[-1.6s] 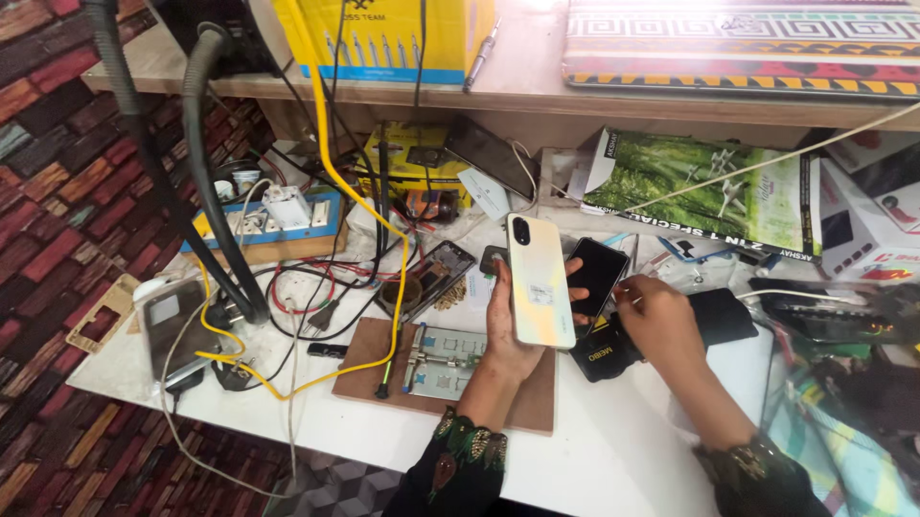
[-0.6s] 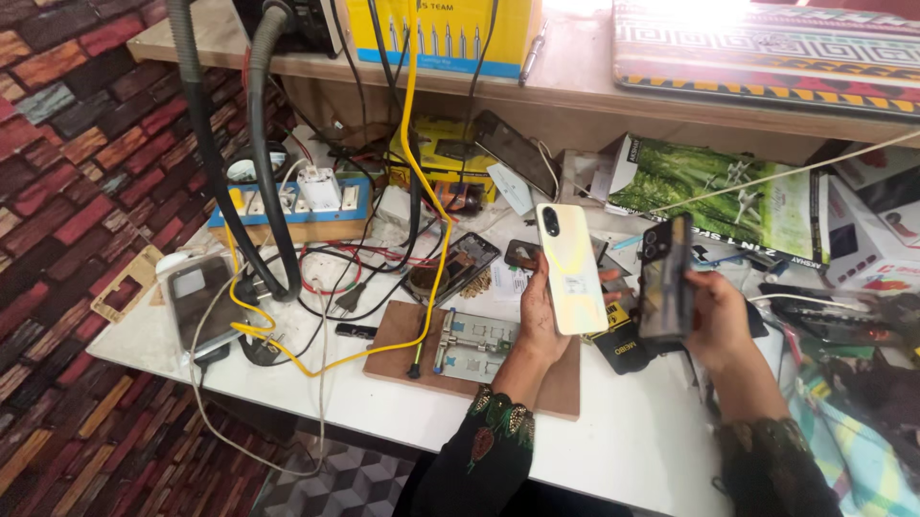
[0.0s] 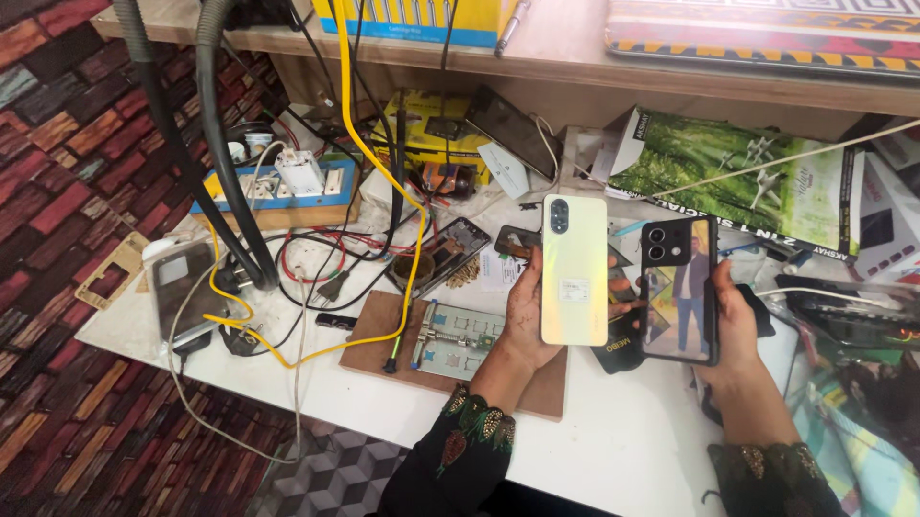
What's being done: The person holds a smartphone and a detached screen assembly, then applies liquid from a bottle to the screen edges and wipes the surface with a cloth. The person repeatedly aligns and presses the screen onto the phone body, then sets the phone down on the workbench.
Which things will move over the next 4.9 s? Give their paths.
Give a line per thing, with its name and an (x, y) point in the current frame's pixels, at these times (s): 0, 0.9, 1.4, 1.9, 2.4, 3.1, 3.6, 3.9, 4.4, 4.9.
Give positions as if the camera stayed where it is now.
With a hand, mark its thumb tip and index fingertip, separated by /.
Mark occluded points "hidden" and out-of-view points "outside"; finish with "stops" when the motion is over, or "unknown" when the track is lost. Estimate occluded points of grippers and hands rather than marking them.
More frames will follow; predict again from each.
smartphone in black photo case: (678, 289) (739, 266) (713, 271) (708, 274) (690, 256) (666, 259) (661, 259) stops
left hand: (531, 246)/(597, 242) (532, 245)/(594, 239) (530, 247)/(594, 239) (530, 247)/(592, 239) (522, 244)/(586, 239) (513, 245)/(577, 233) (516, 246)/(581, 234) stops
right hand: (728, 262)/(677, 259) (807, 276)/(741, 239) (760, 267)/(712, 236) (752, 273)/(710, 241) (725, 275)/(682, 253) (667, 306)/(659, 259) (685, 285)/(659, 261) (687, 288)/(656, 265) (658, 317)/(653, 263) (658, 307)/(654, 262)

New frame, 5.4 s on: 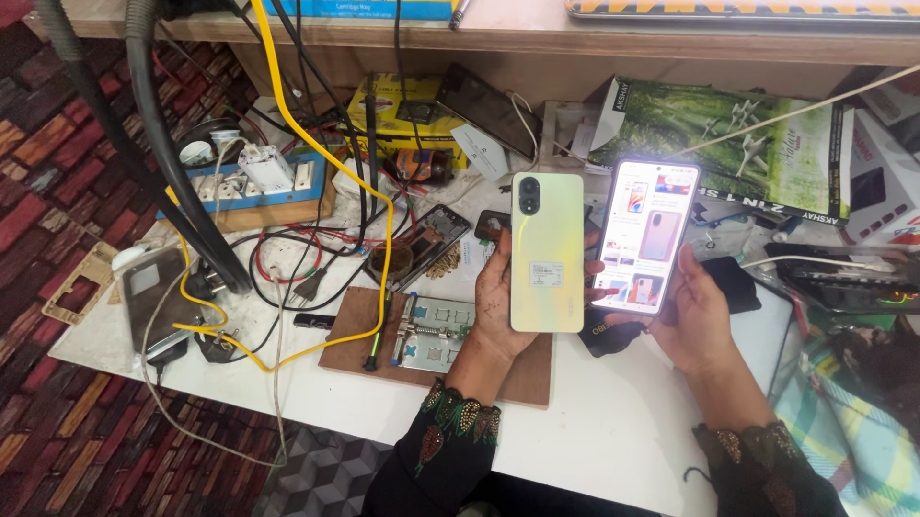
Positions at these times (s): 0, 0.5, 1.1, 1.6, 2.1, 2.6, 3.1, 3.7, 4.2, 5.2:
smartphone in black photo case: (644, 237) (645, 237) (646, 236) (646, 237) (647, 237) (646, 237) (647, 238) (647, 237) (647, 236) (605, 275)
left hand: (502, 229)/(569, 216) (502, 230)/(568, 217) (501, 231)/(567, 217) (501, 229)/(569, 216) (502, 229)/(569, 215) (501, 230)/(568, 216) (502, 229)/(568, 215) (503, 230)/(570, 217) (503, 230)/(570, 216) (566, 252)/(558, 212)
right hand: (690, 252)/(640, 241) (649, 291)/(641, 237) (657, 264)/(644, 236) (680, 256)/(640, 238) (662, 265)/(645, 234) (670, 261)/(645, 236) (651, 289)/(644, 236) (655, 269)/(646, 236) (671, 265)/(648, 236) (620, 284)/(615, 269)

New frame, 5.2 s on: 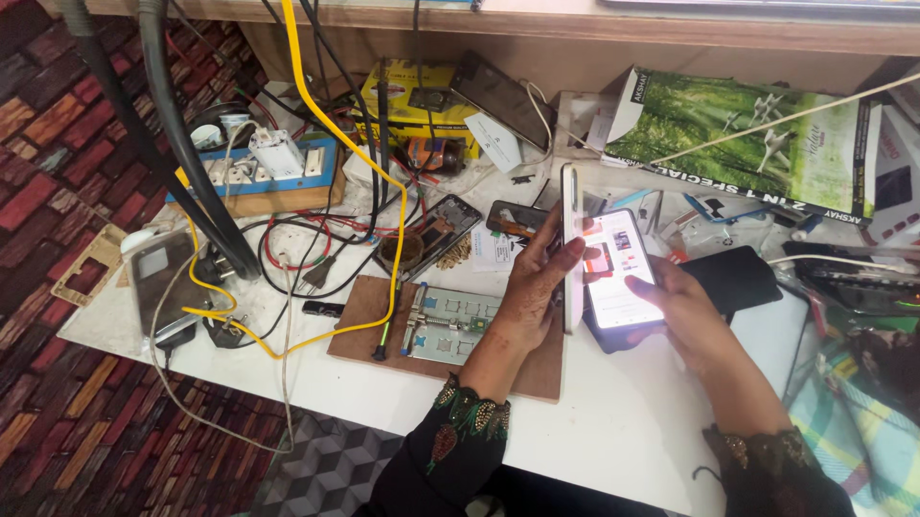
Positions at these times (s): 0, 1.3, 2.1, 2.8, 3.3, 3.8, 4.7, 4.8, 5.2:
pale gold smartphone: (571, 248) (547, 247) (558, 247) (566, 249) (558, 260) (573, 274) (615, 342) (620, 338) (622, 381)
thin black flexible sheet: (722, 283) (722, 283) (722, 283) (791, 258) (623, 224) (656, 237) (838, 203) (845, 218) (828, 306)
left hand: (580, 246)/(572, 205) (511, 218)/(553, 229) (541, 222)/(568, 237) (554, 222)/(580, 238) (537, 227)/(584, 226) (563, 236)/(603, 239) (620, 275)/(664, 318) (622, 274)/(669, 318) (633, 336)/(665, 372)
right hand: (632, 280)/(627, 264) (792, 272)/(784, 252) (830, 266)/(836, 271) (842, 263)/(884, 259) (640, 275)/(645, 252) (627, 286)/(621, 270) (681, 255)/(697, 234) (687, 256)/(696, 243) (694, 312)/(697, 301)

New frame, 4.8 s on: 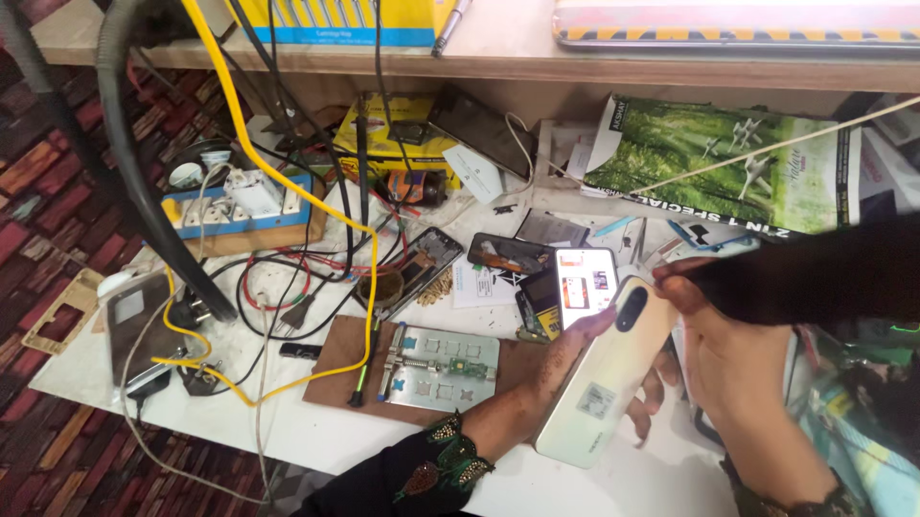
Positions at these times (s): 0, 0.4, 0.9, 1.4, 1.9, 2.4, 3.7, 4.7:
pale gold smartphone: (607, 373) (611, 419) (614, 443) (615, 446) (615, 444) (622, 444) (629, 443) (619, 437)
thin black flexible sheet: (812, 276) (811, 381) (802, 414) (797, 425) (790, 440) (767, 452) (725, 466) (781, 466)
left hand: (606, 306)/(657, 352) (620, 372)/(655, 408) (621, 398)/(649, 437) (621, 399)/(649, 430) (634, 406)/(656, 372) (644, 419)/(665, 356) (631, 455)/(666, 372) (621, 445)/(654, 361)
right hand: (670, 290)/(678, 276) (679, 347)/(681, 337) (668, 368)/(688, 364) (675, 371)/(699, 364) (672, 373)/(702, 369) (662, 389)/(705, 391) (659, 397)/(694, 419) (661, 380)/(694, 391)

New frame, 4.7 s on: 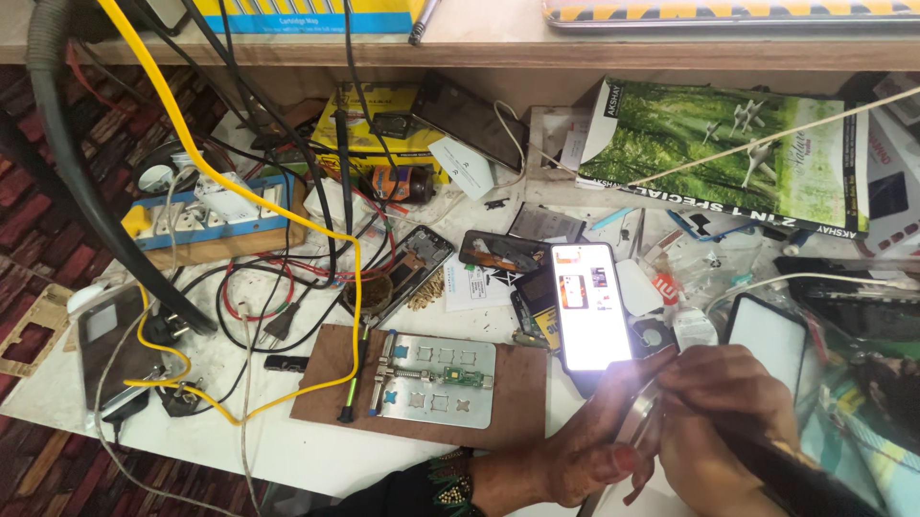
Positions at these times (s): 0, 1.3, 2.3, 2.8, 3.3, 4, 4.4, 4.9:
pale gold smartphone: (624, 445) (633, 454) (647, 455) (647, 456) (633, 455) (618, 452) (611, 445) (609, 442)
thin black flexible sheet: (798, 480) (809, 476) (776, 484) (780, 481) (801, 453) (802, 408) (800, 406) (811, 404)
left hand: (627, 457)/(657, 362) (644, 459)/(672, 382) (657, 471)/(674, 377) (656, 465)/(673, 385) (653, 451)/(662, 381) (637, 420)/(656, 366) (632, 419)/(653, 366) (629, 414)/(652, 357)
right hand: (666, 383)/(702, 396) (663, 399)/(718, 404) (665, 422)/(723, 428) (667, 419)/(722, 418) (675, 392)/(694, 386) (667, 374)/(681, 374) (672, 369)/(677, 369) (672, 357)/(671, 358)

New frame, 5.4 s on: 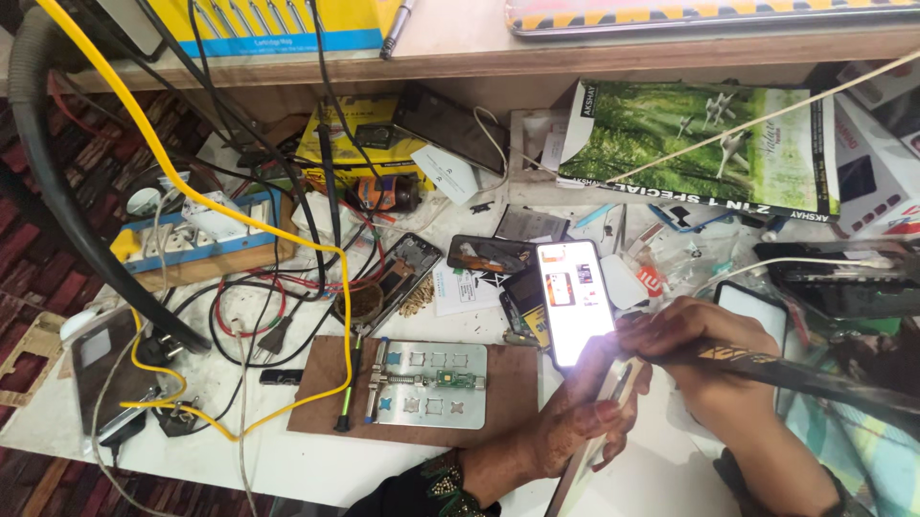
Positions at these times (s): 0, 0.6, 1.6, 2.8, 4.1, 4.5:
thin black flexible sheet: (791, 376) (797, 413) (803, 418) (675, 268) stops
left hand: (611, 405)/(642, 341) (624, 455)/(628, 344) (631, 468)/(634, 338) (573, 310)/(632, 338) (587, 320)/(635, 348) (589, 323)/(646, 338)
right hand: (650, 348)/(653, 348) (667, 374)/(667, 371) (678, 393)/(654, 369) (607, 323)/(613, 318) (605, 334)/(613, 316) (607, 337)/(615, 317)

